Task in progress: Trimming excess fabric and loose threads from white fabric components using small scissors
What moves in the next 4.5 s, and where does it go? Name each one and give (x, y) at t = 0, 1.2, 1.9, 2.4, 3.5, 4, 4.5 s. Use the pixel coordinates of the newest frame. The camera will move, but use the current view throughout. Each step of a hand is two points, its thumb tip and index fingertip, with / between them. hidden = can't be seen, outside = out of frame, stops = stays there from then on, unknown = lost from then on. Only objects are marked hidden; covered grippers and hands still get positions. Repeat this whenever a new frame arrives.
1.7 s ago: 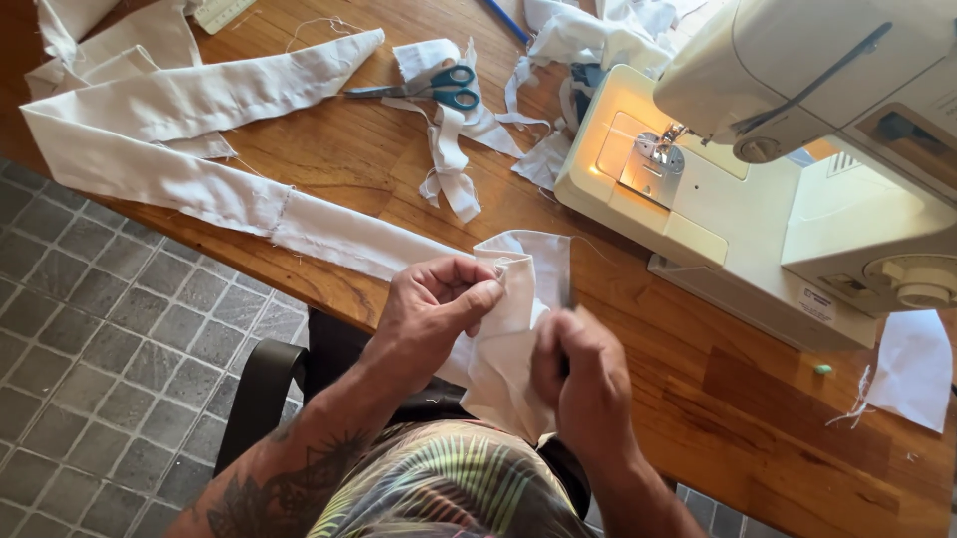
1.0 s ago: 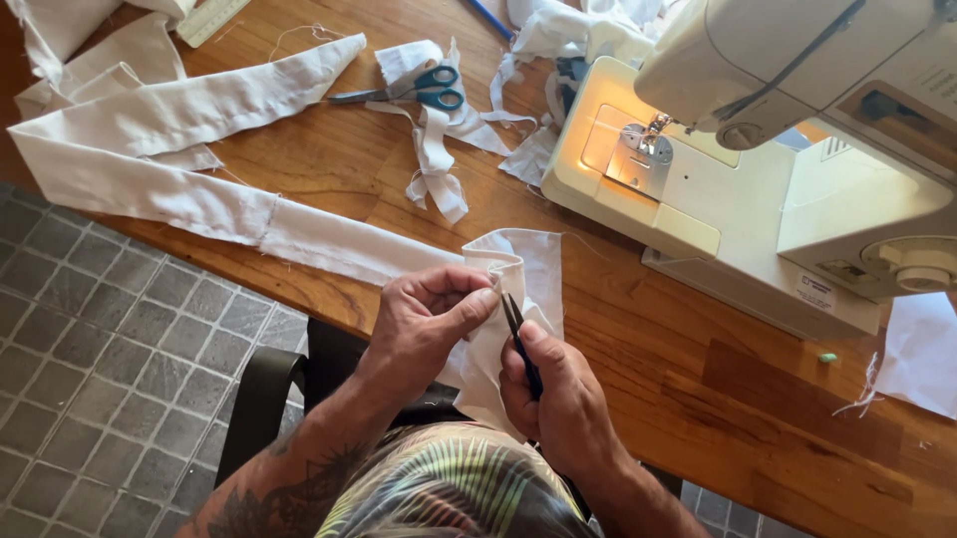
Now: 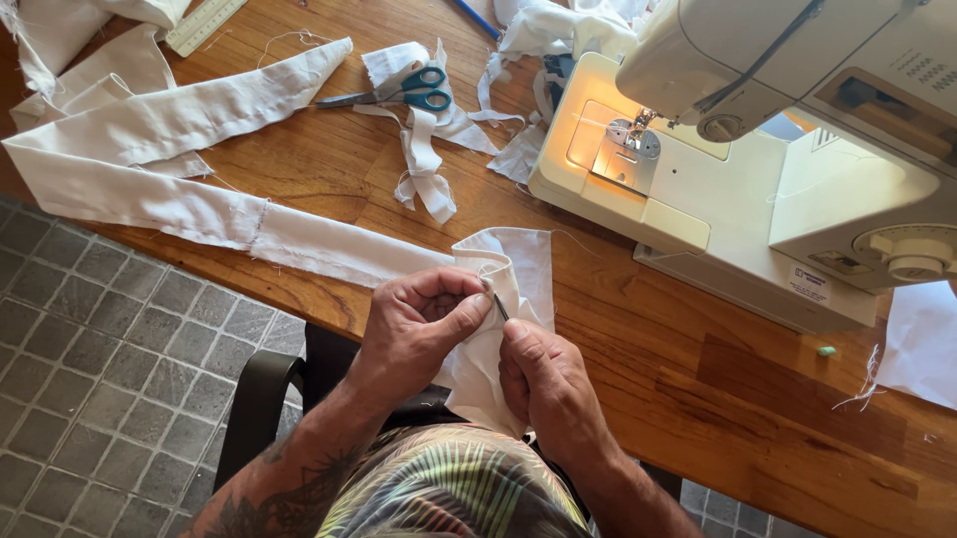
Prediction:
small dark blue thread snips: (501, 308) (566, 298) (549, 310) (557, 247) (442, 111) stops
wide white fabric panel with band: (490, 321) (498, 329) (495, 320) (489, 310) (403, 273) (558, 274) (588, 385)
left hand: (486, 304)/(486, 296) (491, 307)/(483, 295) (489, 301)/(494, 294) (471, 293)/(470, 289) (364, 160)/(350, 143) (349, 272)/(318, 264) (316, 313)/(329, 251)
right hand: (511, 327)/(523, 384) (522, 290)/(523, 291) (500, 300)/(506, 285) (528, 230)/(528, 229) (367, 193)/(410, 172) (817, 191)/(838, 197) (871, 317)/(885, 309)

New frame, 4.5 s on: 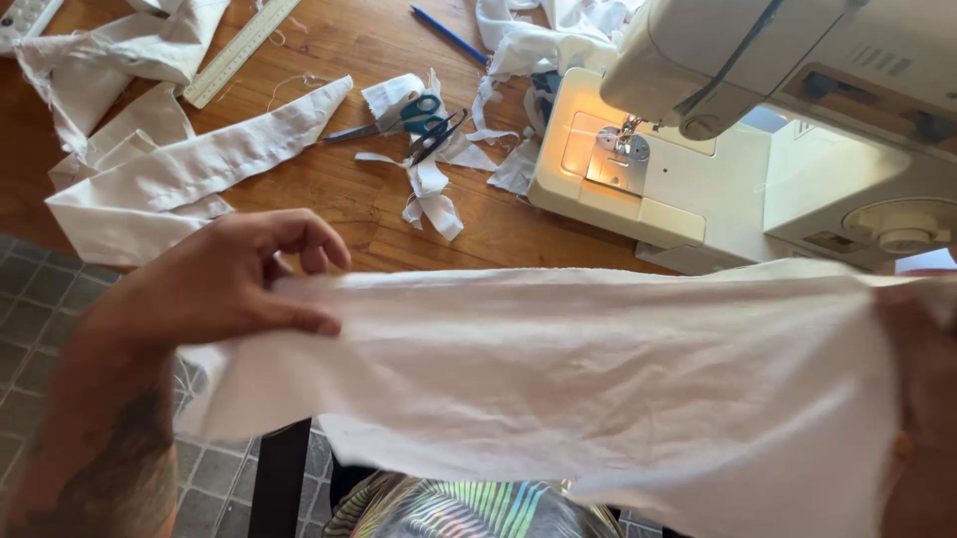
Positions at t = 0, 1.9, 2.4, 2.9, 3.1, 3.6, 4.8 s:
wide white fabric panel with band: (598, 381) (608, 369) (609, 369) (586, 365) (541, 353) (552, 334) (529, 320)
long white fabric strip with pointed end: (90, 214) (90, 214) (90, 214) (90, 214) (88, 202) (132, 196) (130, 191)
left hand: (334, 332)/(342, 273) (321, 298)/(334, 305) (322, 293)/(337, 302) (314, 273)/(320, 260) (254, 244)/(246, 200) (304, 289)/(300, 269) (320, 308)/(318, 283)

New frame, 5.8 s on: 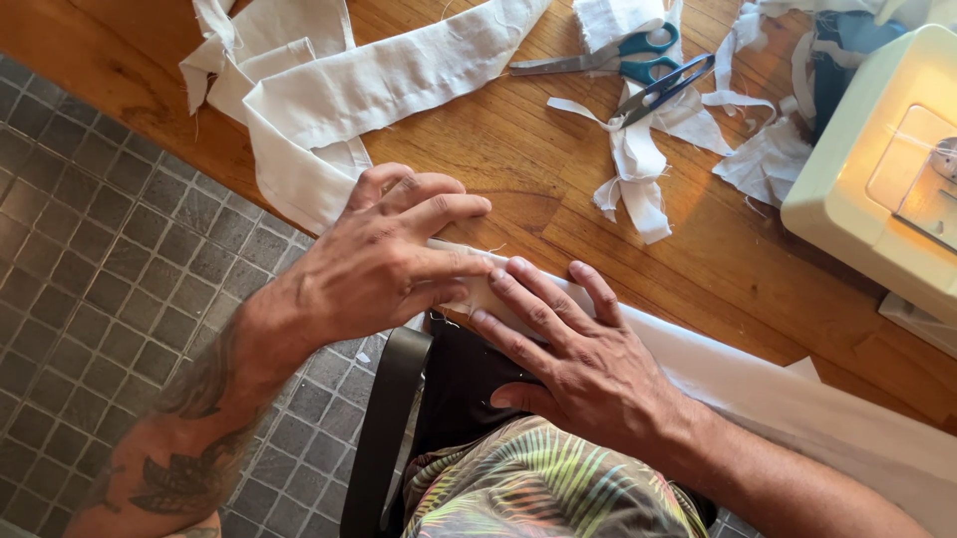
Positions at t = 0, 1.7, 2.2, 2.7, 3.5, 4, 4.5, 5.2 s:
wide white fabric panel with band: (763, 396) (691, 385) (686, 387) (762, 403) (755, 390) (776, 390) (873, 439) (886, 496)
right hand: (490, 399)/(474, 314) outside outside outside outside outside outside (939, 504)/(955, 494)

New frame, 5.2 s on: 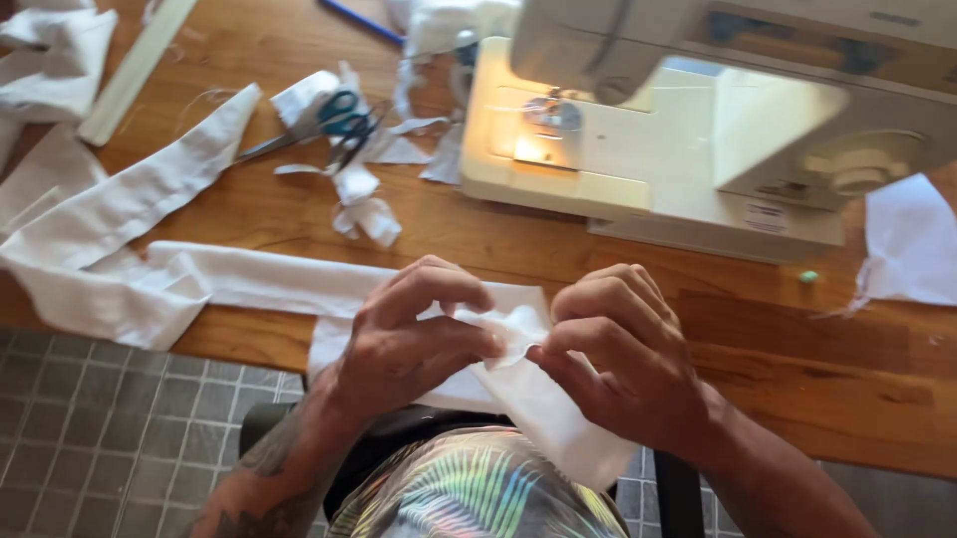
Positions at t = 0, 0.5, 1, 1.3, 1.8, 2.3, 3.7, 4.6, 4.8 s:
small dark blue thread snips: (356, 139) (356, 139) (345, 143) (351, 180) (372, 296) (498, 307) (588, 367) (594, 394) (604, 388)
wide white fabric panel with band: (501, 366) (367, 370) (306, 352) (305, 360) (265, 312) (375, 257) (406, 266) (435, 260) (442, 260)
left hand: (496, 348)/(502, 349) (359, 339)/(362, 320) (255, 308)/(272, 293) (247, 340)/(267, 344) (251, 344)/(264, 344) (399, 353)/(419, 341) (505, 364)/(493, 346) (580, 348)/(586, 324) (582, 351)/(589, 327)
right hand: (532, 357)/(546, 345) (374, 326)/(381, 329) (378, 141)/(350, 116) (368, 144)/(348, 125) (361, 245)/(345, 245) (424, 319)/(440, 265) (525, 356)/(545, 317) (581, 409)/(602, 370) (589, 398)/(611, 366)

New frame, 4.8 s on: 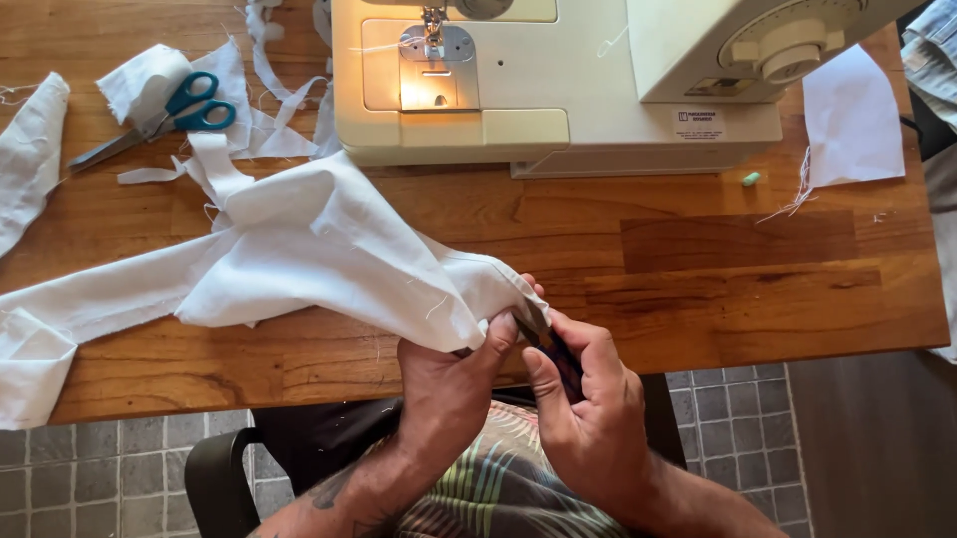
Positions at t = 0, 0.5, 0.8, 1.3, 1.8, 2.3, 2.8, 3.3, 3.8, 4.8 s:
small dark blue thread snips: (549, 345) (554, 328) (554, 328) (558, 324) (558, 326) (551, 324) (552, 321) (550, 321) (596, 317) (553, 299)
left hand: (514, 315)/(520, 285) (524, 310)/(520, 277) (525, 313)/(518, 280) (519, 314)/(511, 280) (519, 315)/(509, 282) (511, 312)/(486, 281) (517, 322)/(500, 295) (515, 330)/(488, 304) (495, 331)/(483, 311) (486, 332)/(487, 316)
right hand: (533, 361)/(552, 320) (540, 345)/(555, 311) (542, 341)/(556, 313) (547, 335)/(554, 311) (548, 334)/(550, 310) (541, 336)/(551, 307) (542, 331)/(549, 306) (543, 333)/(548, 302) (530, 335)/(560, 322) (526, 314)/(519, 325)

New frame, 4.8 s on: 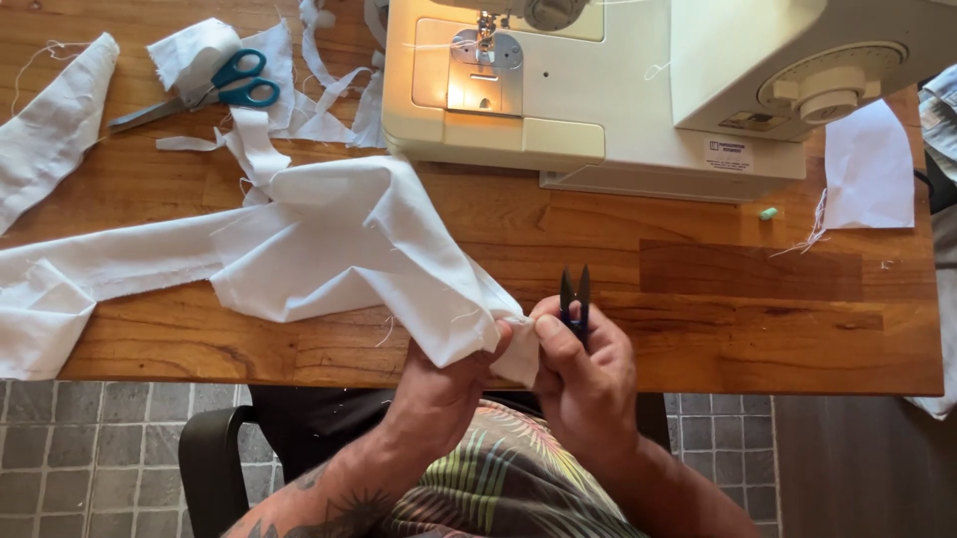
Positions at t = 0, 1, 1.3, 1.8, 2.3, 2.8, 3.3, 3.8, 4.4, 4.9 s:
small dark blue thread snips: (574, 308) (520, 357) (522, 344) (524, 343) (522, 340) (538, 337) (571, 327) (572, 316) (562, 327) (574, 308)
wide white fabric panel with band: (366, 247) (366, 252) (367, 252) (368, 248) (371, 250) (371, 254) (379, 254) (375, 264) stops
left hand: (505, 332)/(506, 318) (502, 333)/(486, 318) (507, 339)/(489, 321) (507, 332)/(495, 323) (501, 328)/(492, 325) (510, 341)/(491, 328) (494, 347)/(460, 332) (507, 346)/(511, 315) (494, 346)/(482, 327) (503, 346)/(485, 312)
right hand: (546, 320)/(537, 330) (527, 381)/(517, 380) (531, 368)/(513, 377) (539, 364)/(518, 389) (542, 357)/(518, 388) (554, 354)/(527, 380) (524, 332)/(528, 335) (536, 334)/(538, 351) (520, 336)/(524, 336) (540, 332)/(538, 341)

